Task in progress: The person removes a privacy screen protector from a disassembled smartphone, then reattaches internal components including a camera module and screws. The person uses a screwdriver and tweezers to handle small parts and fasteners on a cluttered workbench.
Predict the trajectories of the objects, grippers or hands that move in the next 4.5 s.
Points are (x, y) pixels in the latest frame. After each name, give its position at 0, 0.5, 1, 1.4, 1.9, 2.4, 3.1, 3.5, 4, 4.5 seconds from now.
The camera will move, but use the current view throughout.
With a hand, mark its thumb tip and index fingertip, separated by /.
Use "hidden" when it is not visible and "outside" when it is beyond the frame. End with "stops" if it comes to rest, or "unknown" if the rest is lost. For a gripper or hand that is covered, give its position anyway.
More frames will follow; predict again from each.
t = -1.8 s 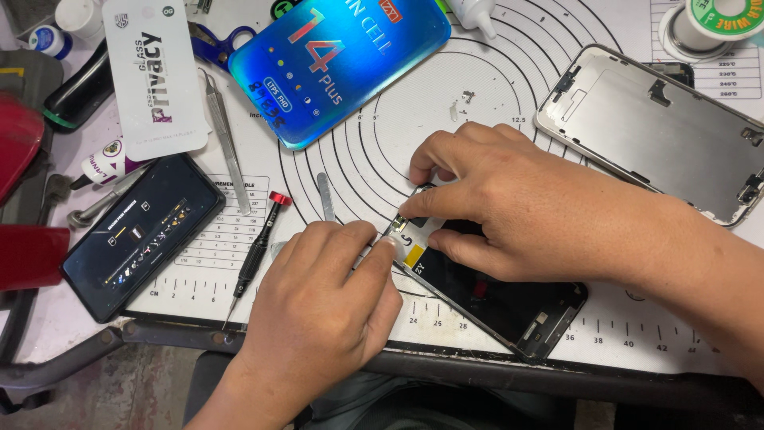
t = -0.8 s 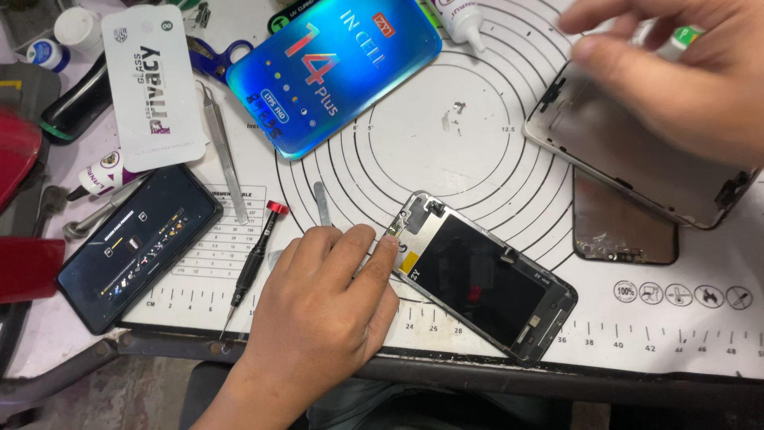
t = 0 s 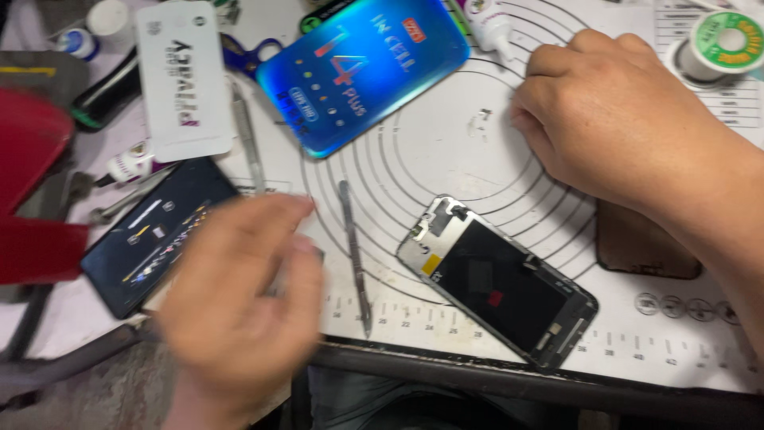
black precision screwdriver with red cap: (278, 253) (278, 253) (293, 245) (337, 173) (369, 180) (376, 185) (365, 182) (316, 222) (379, 237) (394, 237)
left hand: (301, 242)/(301, 209) (295, 261)/(278, 219) (298, 260)/(278, 201) (404, 207)/(120, 126) (453, 222)/(212, 168) (446, 222)/(235, 140) (443, 212)/(173, 134) (393, 238)/(156, 185) (408, 256)/(353, 197) (419, 255)/(376, 204)
right hand: (519, 121)/(532, 113) (542, 101)/(554, 99) (523, 140)/(514, 149) (502, 170)/(468, 198) (496, 178)/(421, 192) (494, 176)/(424, 198) (501, 168)/(441, 206) (467, 223)/(452, 201) (460, 260)/(425, 238) (458, 258)/(419, 238)

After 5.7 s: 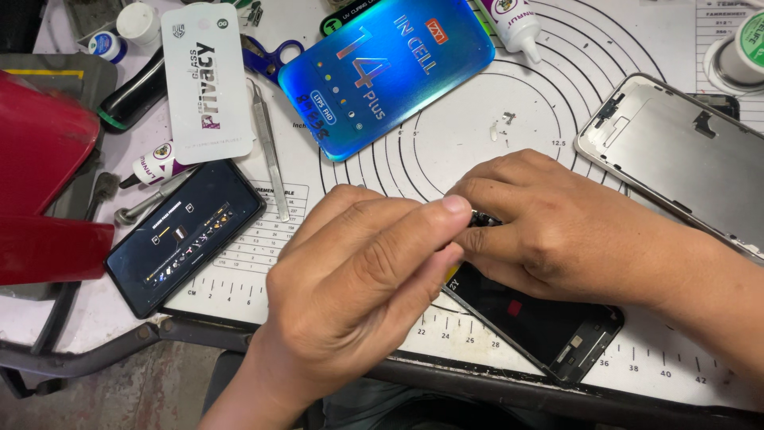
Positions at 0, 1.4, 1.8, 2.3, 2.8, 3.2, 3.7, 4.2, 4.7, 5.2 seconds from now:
black precision screwdriver with red cap: hidden (434, 247) (441, 264) (438, 266) (431, 263) (431, 263) (407, 107) (405, 116) stops
left hand: (452, 250)/(464, 199) (445, 256)/(451, 203) (436, 264)/(465, 217) (444, 264)/(461, 225) (445, 260)/(451, 222) (438, 258)/(451, 218) (417, 138)/(409, 61) (419, 155)/(410, 57) (417, 150)/(389, 44) (423, 148)/(395, 40)
right hand: (469, 263)/(454, 243) (462, 263)/(449, 241) (463, 264)/(456, 245) (465, 262)/(456, 246) (466, 264)/(451, 246) (465, 265)/(454, 246) (573, 119)/(566, 96) (543, 140)/(545, 132) (539, 135)/(556, 127) (544, 136)/(558, 131)

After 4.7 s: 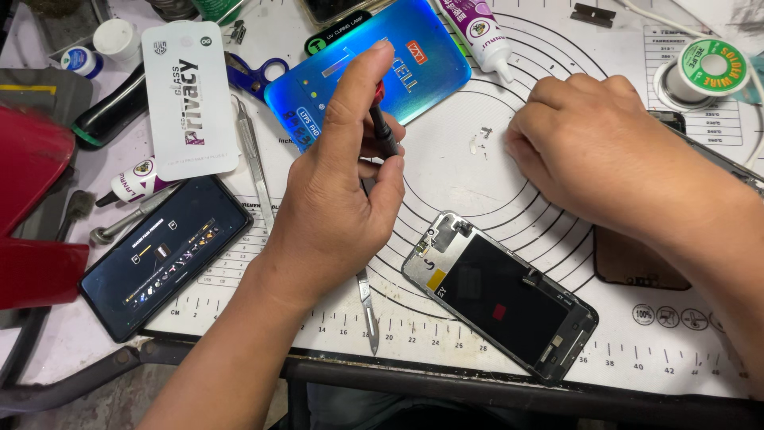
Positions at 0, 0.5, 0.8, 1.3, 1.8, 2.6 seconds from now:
black precision screwdriver with red cap: (383, 129) (389, 130) (382, 122) (389, 114) (374, 167) (391, 232)
left hand: (400, 164)/(373, 65) (406, 162)/(378, 62) (404, 156)/(364, 48) (432, 161)/(298, 22) (446, 214)/(236, 89) (468, 263)/(237, 226)
right hand: (512, 148)/(527, 140) (517, 148)/(529, 144) (507, 141)/(530, 136) (515, 195)/(525, 216) (506, 239)/(499, 238) (501, 253)/(501, 247)

